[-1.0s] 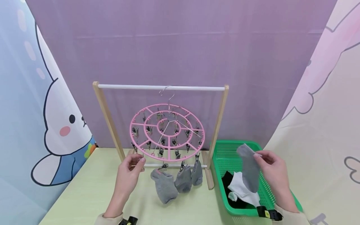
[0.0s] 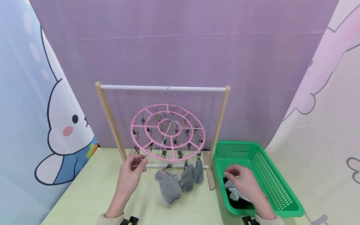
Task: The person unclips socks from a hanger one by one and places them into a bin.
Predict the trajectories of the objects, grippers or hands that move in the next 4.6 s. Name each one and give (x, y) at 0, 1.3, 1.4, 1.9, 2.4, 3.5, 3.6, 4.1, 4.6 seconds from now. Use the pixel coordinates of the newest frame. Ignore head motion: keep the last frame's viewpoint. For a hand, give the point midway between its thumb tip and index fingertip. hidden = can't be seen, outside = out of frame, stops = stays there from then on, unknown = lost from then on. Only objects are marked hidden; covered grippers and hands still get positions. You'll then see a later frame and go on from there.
gray sock: (169, 187) (169, 187) (169, 187) (169, 186) (176, 190) (181, 193) (181, 193) (182, 192) (186, 194)
left hand: (145, 159) (145, 160) (145, 159) (147, 159) (147, 160) (170, 168) (170, 169) stops
right hand: (224, 174) (175, 176) (175, 176) (172, 179) (174, 179) (175, 179) (175, 179) (175, 179) (178, 182)

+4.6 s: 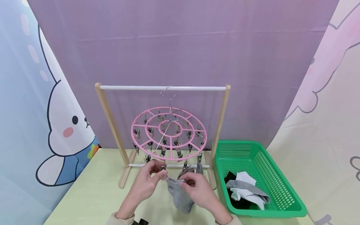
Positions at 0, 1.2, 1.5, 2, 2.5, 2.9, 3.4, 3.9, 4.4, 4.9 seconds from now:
gray sock: (181, 195) (221, 175) (238, 165) (256, 161) (246, 172) (239, 171) (245, 174) stops
gray sock: (187, 171) (187, 171) (187, 171) (187, 171) (187, 171) (187, 171) (187, 171) (187, 171) (187, 171) (182, 180)
left hand: (166, 170) (156, 165) stops
right hand: (177, 183) (224, 163) (242, 153) (257, 148) (246, 165) (239, 162) (218, 163) (198, 169) (188, 171) (184, 174)

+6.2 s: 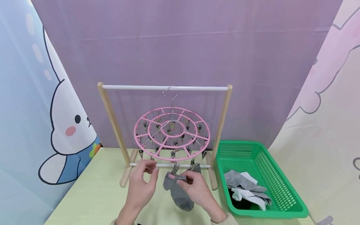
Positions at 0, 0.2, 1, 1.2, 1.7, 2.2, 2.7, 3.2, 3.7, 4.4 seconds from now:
gray sock: (179, 192) (180, 194) (179, 195) (179, 196) (183, 198) (200, 187) (219, 176) (245, 171) (262, 175) (245, 193)
left hand: (156, 167) (166, 168) (173, 170) (171, 170) (165, 165) (159, 164) (154, 163) stops
right hand: (176, 181) (175, 181) (173, 186) (173, 185) (178, 188) (198, 177) (217, 164) (246, 158) (262, 165) (232, 176)

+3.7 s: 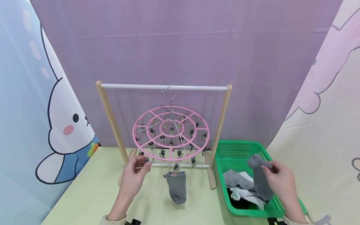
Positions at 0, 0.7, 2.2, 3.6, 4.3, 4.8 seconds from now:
gray sock: (261, 178) (243, 195) (253, 194) stops
gray sock: (177, 187) (177, 187) (180, 190) (177, 197) (184, 201) (203, 191)
left hand: (148, 161) (149, 161) (154, 164) (168, 171) (160, 165) (155, 163)
right hand: (262, 167) (231, 177) (180, 178) (173, 182) (181, 184) (202, 173)

